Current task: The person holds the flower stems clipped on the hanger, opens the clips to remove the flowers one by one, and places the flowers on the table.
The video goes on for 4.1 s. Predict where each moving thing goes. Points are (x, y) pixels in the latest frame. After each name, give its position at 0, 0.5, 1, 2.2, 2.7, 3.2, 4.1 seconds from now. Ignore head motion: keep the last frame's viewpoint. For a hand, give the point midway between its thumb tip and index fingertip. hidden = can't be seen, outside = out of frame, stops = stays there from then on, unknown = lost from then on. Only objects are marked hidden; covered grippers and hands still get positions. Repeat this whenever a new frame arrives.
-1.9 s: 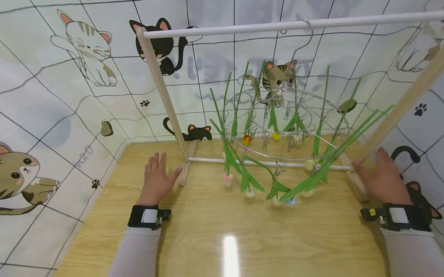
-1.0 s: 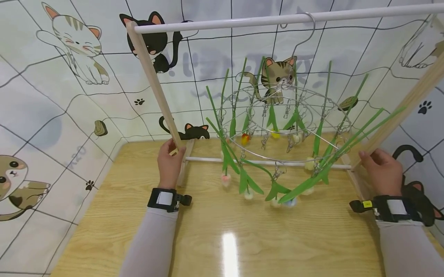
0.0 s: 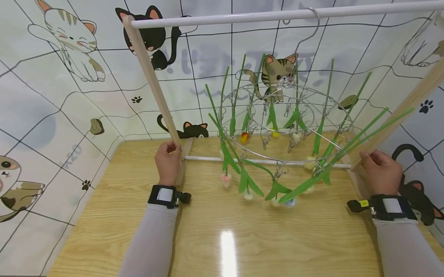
wooden rack with white rails: (294, 15) (293, 14) (294, 15) (287, 17) (280, 17) (270, 18) (256, 19)
round metal clip hanger: (287, 120) (287, 120) (285, 121) (274, 122) (270, 122) (263, 121) (255, 122)
left hand: (181, 144) (181, 145) (180, 146) (172, 149) (168, 151) (162, 152) (155, 154)
right hand: (367, 151) (366, 151) (365, 152) (358, 150) (353, 149) (346, 148) (337, 145)

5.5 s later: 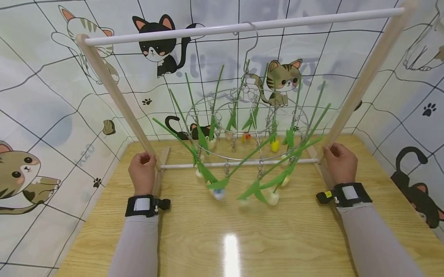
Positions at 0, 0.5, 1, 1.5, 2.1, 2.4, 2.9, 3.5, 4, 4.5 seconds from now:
left hand: (155, 154) (154, 154) (153, 153) (157, 140) (185, 139) (195, 140) (207, 147) (215, 153) (224, 158) (229, 160)
right hand: (329, 145) (328, 145) (330, 145) (350, 129) (296, 156) (290, 157) (295, 149) (348, 128) (356, 150) (248, 166)

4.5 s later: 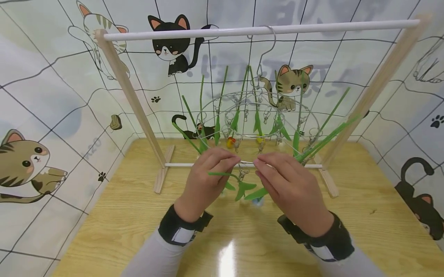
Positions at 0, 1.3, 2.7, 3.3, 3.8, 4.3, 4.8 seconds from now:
left hand: (239, 161) (195, 140) (230, 156) (212, 150) (197, 141) (208, 144) (223, 151)
right hand: (260, 167) (286, 162) (303, 156) (305, 154) (311, 152) (315, 149) (311, 150)

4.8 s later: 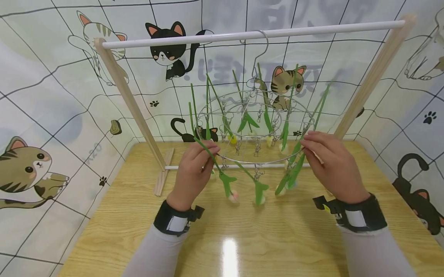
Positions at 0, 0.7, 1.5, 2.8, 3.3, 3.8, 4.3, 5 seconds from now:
white tulip with straight stem: (257, 183) (257, 183) (257, 183) (257, 183) (255, 187) (250, 188) stops
left hand: (220, 151) (222, 154) (223, 155) (255, 189) (262, 191) (258, 193) stops
right hand: (306, 148) (304, 147) (325, 157) (277, 193) (267, 208) (257, 193) (250, 176) (249, 173)

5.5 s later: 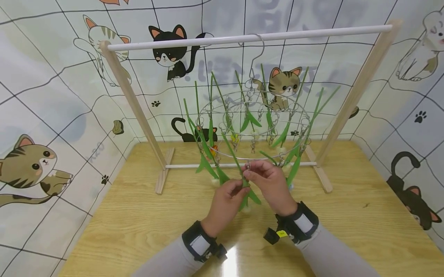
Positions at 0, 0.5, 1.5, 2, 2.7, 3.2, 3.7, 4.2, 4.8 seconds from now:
white tulip with straight stem: (245, 182) (245, 183) (243, 182) (238, 179) (177, 160) (137, 156) (143, 168) (148, 180) (149, 183)
left hand: (252, 189) (253, 190) (250, 187) (245, 184) (185, 162) (139, 156) (142, 167) (147, 178) (148, 183)

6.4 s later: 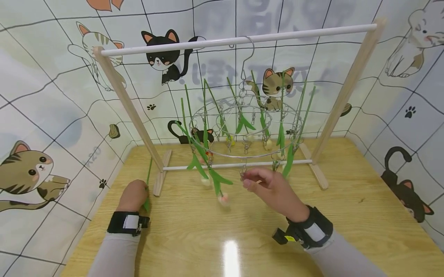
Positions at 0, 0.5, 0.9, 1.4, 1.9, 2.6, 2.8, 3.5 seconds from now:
white tulip with curved stem: (274, 168) (274, 168) (274, 168) (274, 168) (270, 177) (265, 177) (263, 177) (257, 179)
left hand: (148, 193) (153, 181) (193, 177) (257, 189) (274, 181) (270, 186) (269, 186) (265, 189)
right hand: (246, 181) (274, 178) (291, 158) (286, 160) (284, 160) (277, 163) (273, 164) (263, 171)

